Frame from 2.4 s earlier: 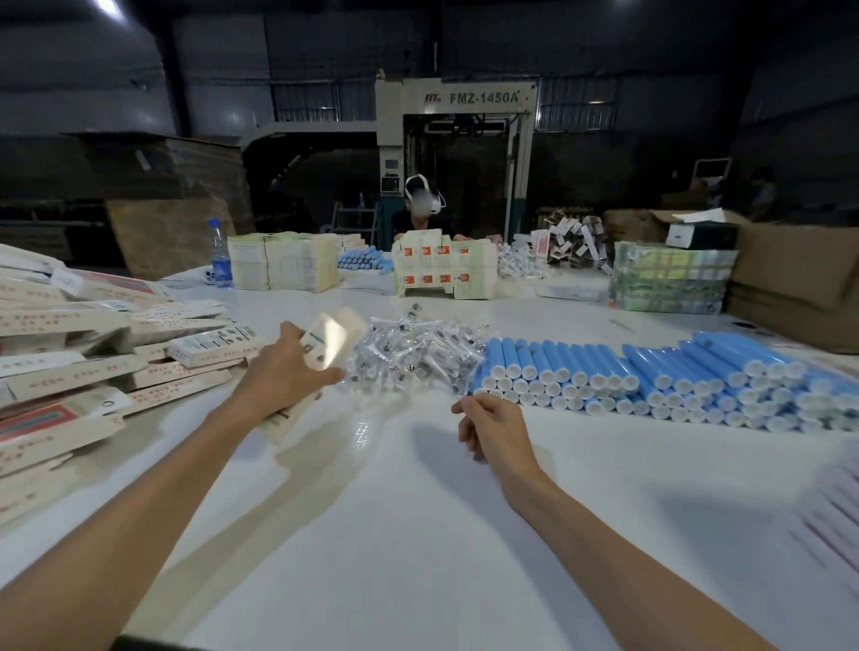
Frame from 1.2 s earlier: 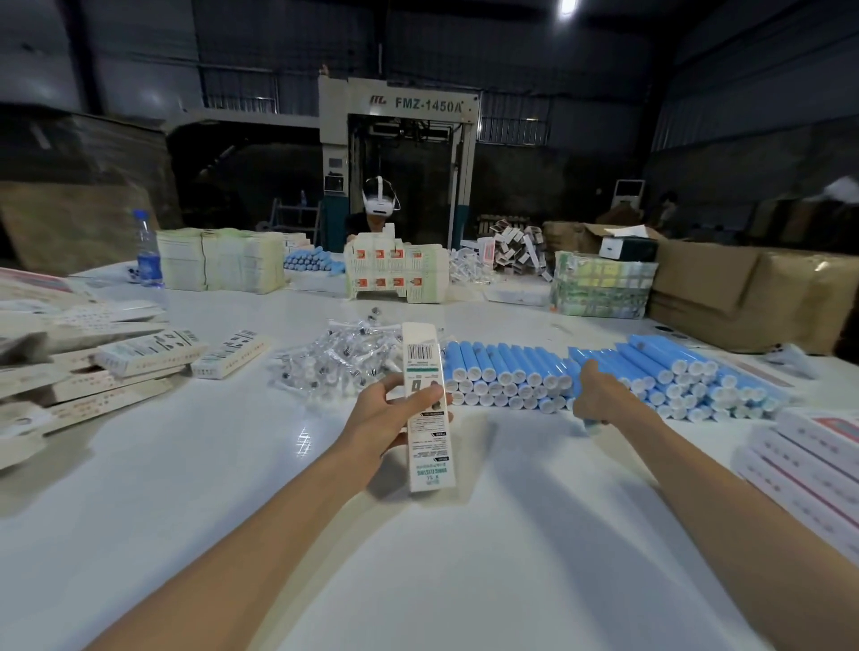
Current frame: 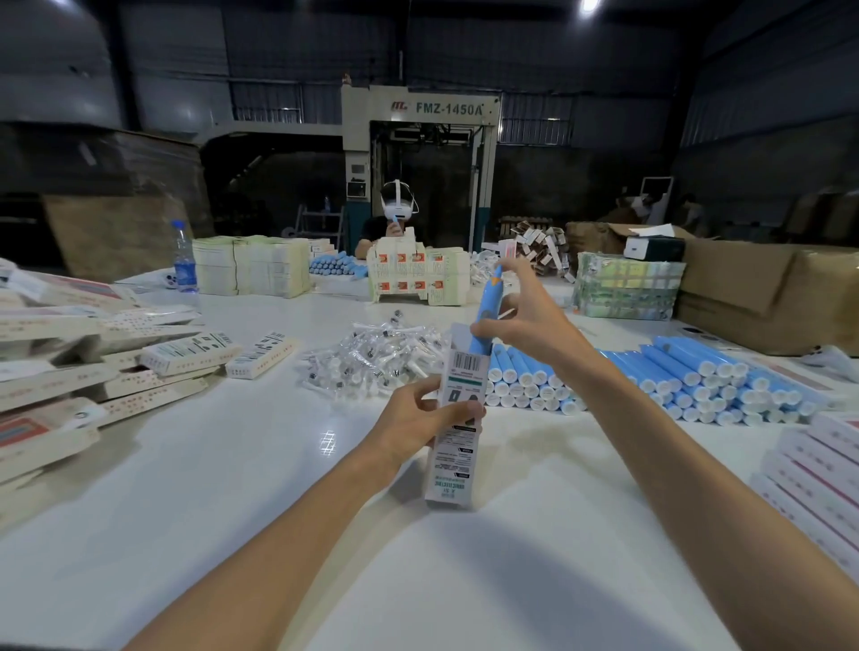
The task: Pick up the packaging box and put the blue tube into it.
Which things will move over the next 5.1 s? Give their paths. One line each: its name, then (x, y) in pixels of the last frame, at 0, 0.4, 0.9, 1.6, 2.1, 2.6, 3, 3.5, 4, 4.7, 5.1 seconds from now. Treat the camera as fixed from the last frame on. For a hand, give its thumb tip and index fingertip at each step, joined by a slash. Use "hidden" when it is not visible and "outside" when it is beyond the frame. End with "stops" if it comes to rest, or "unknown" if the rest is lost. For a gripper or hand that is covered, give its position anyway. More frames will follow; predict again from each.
white printed packaging box: (458, 423) (412, 412) (395, 411) (448, 419) stops
brush head in clear wrapper: hidden hidden hidden (498, 305) (454, 326) hidden hidden hidden hidden hidden hidden
left hand: (483, 401)/(472, 384) (416, 391)/(410, 381) (395, 377)/(386, 370) (464, 396)/(456, 376) (469, 391)/(462, 375) (467, 392)/(465, 371) (475, 394)/(454, 337) (476, 400)/(453, 342) stops
right hand: (473, 326)/(492, 273) (477, 351)/(466, 346) (423, 364)/(417, 347) (507, 283)/(520, 277) (444, 320)/(456, 317) (462, 376)/(472, 337) (469, 380)/(467, 346) (487, 342)/(488, 330) (476, 340)/(470, 341) (466, 346)/(469, 351) (468, 351)/(457, 348)

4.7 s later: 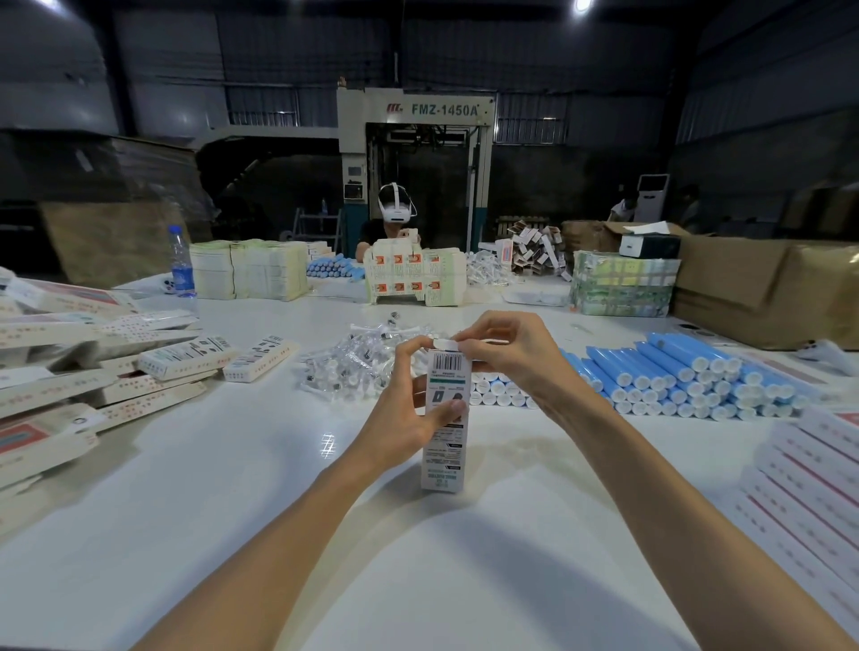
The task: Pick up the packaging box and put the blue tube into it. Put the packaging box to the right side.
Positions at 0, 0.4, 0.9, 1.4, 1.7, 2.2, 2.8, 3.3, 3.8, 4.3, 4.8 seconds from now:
white printed packaging box: (446, 419) (446, 418) (444, 417) (506, 418) (621, 460) (751, 551) (754, 539) stops
white printed packaging box: (256, 358) (256, 358) (256, 358) (256, 358) (256, 358) (256, 358) (256, 358) (266, 355) (272, 361) (387, 348) (426, 401)
left hand: (470, 398)/(434, 344) (470, 399)/(441, 343) (464, 398)/(440, 346) (502, 396)/(472, 357) (531, 466)/(533, 428) (540, 491)/(554, 488) (396, 425)/(408, 420) (276, 360)/(263, 347) (282, 366)/(250, 337) (391, 355)/(373, 351) (436, 396)/(416, 381)
right hand: (460, 345)/(463, 350) (462, 350)/(451, 347) (467, 360)/(454, 343) (519, 390)/(497, 377) (615, 471)/(608, 433) (727, 536)/(737, 508) (472, 402)/(481, 423) (441, 405)/(438, 417) (443, 403)/(440, 417) (500, 370)/(497, 359) (546, 390)/(532, 381)

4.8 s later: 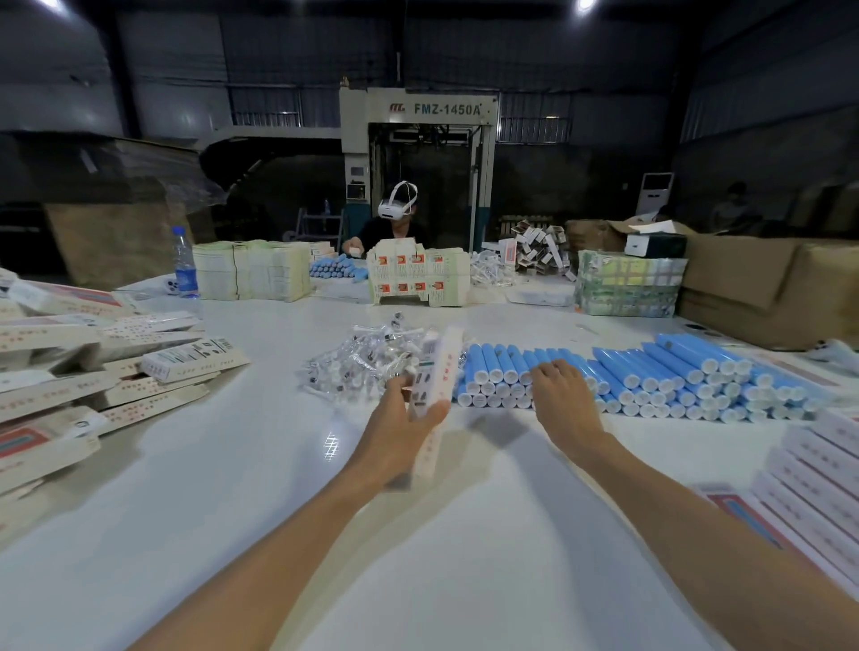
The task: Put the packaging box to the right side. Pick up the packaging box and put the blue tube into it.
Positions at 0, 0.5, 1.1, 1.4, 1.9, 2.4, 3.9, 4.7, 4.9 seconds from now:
white printed packaging box: (432, 403) (437, 416) (451, 419) (447, 421) (441, 418) (371, 402) (442, 420) stops
blue tube with white cap: hidden (542, 373) (525, 299) (488, 296) (464, 315) hidden hidden hidden hidden
left hand: (442, 398)/(421, 383) (474, 418)/(439, 383) (462, 401)/(444, 382) (462, 400)/(444, 380) (456, 395)/(442, 372) (370, 380)/(365, 374) (454, 406)/(443, 386) (456, 404)/(427, 360) (458, 400)/(426, 338)
right hand: (553, 392)/(538, 382) (551, 429)/(549, 377) (511, 311)/(511, 307) (469, 313)/(510, 246) (451, 334)/(460, 314) (456, 359)/(451, 342) (455, 302)/(459, 278) (466, 367)/(471, 349) (454, 382)/(465, 336)

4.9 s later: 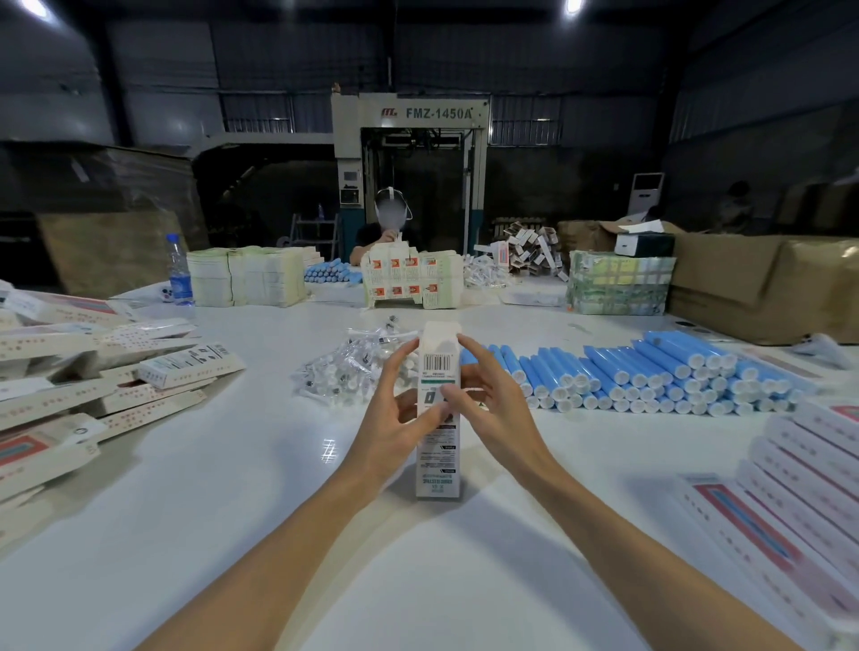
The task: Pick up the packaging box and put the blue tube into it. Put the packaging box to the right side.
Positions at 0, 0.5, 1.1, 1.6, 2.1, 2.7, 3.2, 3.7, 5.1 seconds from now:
white printed packaging box: (438, 416) (441, 431) (444, 446) (444, 452) (446, 455) (450, 460) (455, 439) (569, 439) (725, 485)
left hand: (450, 400)/(418, 340) (454, 409)/(433, 355) (458, 421)/(443, 363) (462, 423)/(443, 364) (466, 429)/(441, 356) (464, 429)/(443, 377) (463, 416)/(436, 366) (482, 440)/(477, 403) (287, 401)/(295, 386)
right hand: (446, 382)/(456, 337) (446, 386)/(443, 366) (470, 356)/(472, 357) (463, 361)/(464, 363) (468, 371)/(470, 372) (455, 385)/(451, 377) (470, 376)/(442, 388) (572, 446)/(566, 421) (379, 424)/(393, 442)

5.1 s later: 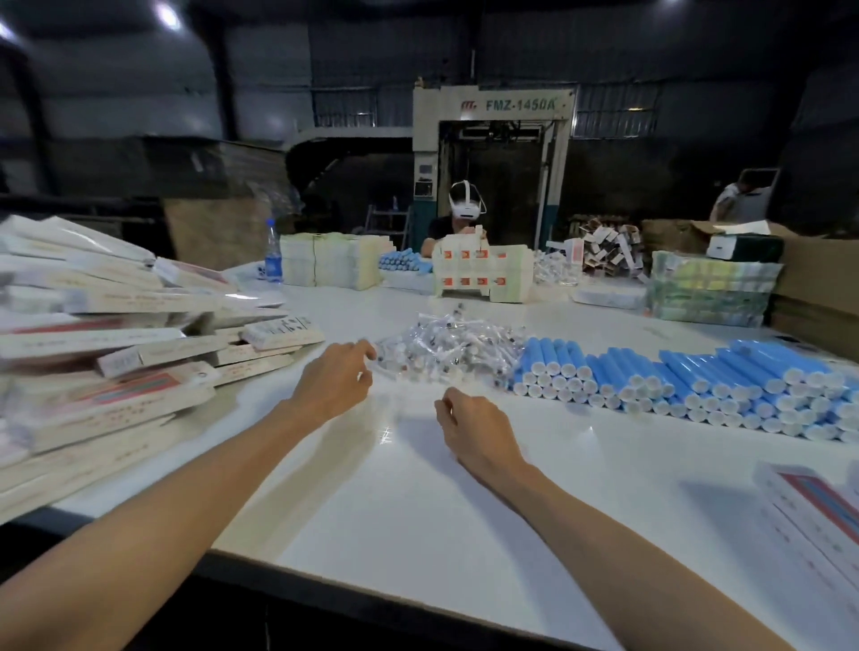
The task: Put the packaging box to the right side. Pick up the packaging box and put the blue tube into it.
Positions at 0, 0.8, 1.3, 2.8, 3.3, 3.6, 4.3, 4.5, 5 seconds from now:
white printed packaging box: (282, 332) (319, 329) (435, 340) (479, 390) (473, 388) (445, 379) (443, 375) (446, 375) (472, 386)
blue tube with white cap: hidden hidden hidden (537, 266) (498, 302) hidden hidden hidden hidden
brush head in clear wrapper: hidden hidden hidden hidden hidden hidden hidden (490, 339) (542, 303)
left hand: (363, 370)/(370, 358) (316, 339)/(303, 327) (448, 350)/(434, 355) (493, 375)/(478, 372) (490, 371)/(473, 369) (454, 360)/(444, 355) (448, 359)/(440, 355) (455, 360)/(445, 355) (486, 379)/(476, 363)
right hand: (444, 399)/(456, 417) (441, 407)/(442, 418) (505, 365)/(500, 377) (531, 269)/(564, 227) (489, 306)/(501, 273) (499, 318)/(507, 309) (495, 364)/(494, 351) (498, 358)/(492, 330) (539, 295)/(556, 274)

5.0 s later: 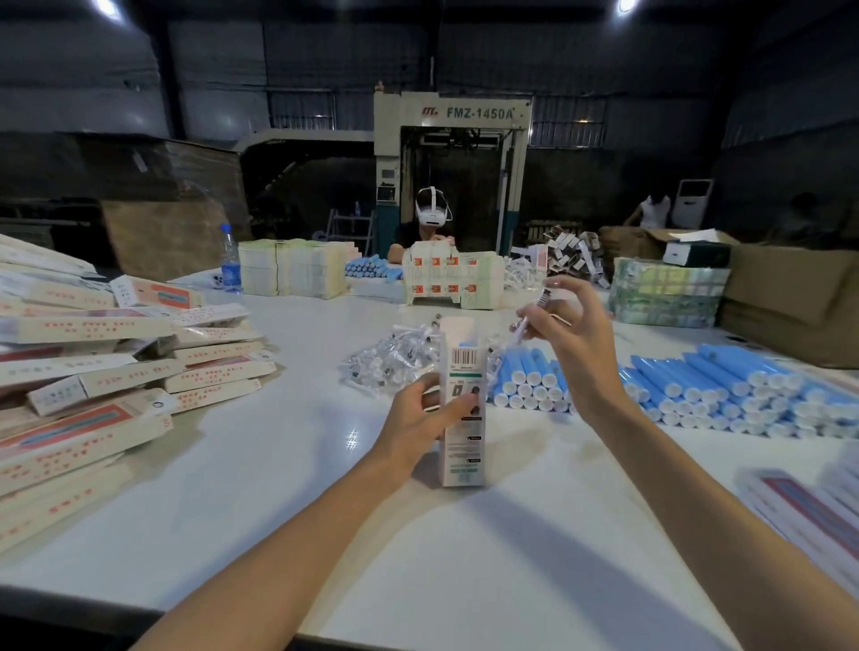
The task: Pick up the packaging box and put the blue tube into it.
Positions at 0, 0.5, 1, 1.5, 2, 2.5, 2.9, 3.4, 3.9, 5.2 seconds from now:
white printed packaging box: (463, 407) (465, 411) (469, 410) (468, 416) (469, 418) (466, 419) (467, 420) (466, 420) (466, 420) (572, 442)
brush head in clear wrapper: (529, 317) (475, 318) hidden hidden hidden hidden hidden hidden hidden hidden
left hand: (473, 396)/(461, 379) (477, 397)/(465, 377) (480, 395)/(471, 376) (481, 395)/(459, 338) (484, 397)/(462, 346) (479, 396)/(460, 341) (481, 396)/(461, 341) (483, 404)/(451, 336) (483, 397)/(453, 339) (541, 420)/(516, 349)
right hand: (527, 308)/(542, 286) (469, 313)/(473, 297) (500, 348)/(501, 323) (479, 385)/(474, 344) (490, 347)/(478, 342) (476, 338)/(479, 339) (480, 354)/(472, 344) (479, 346)/(474, 341) (484, 360)/(473, 343) (557, 407)/(546, 394)

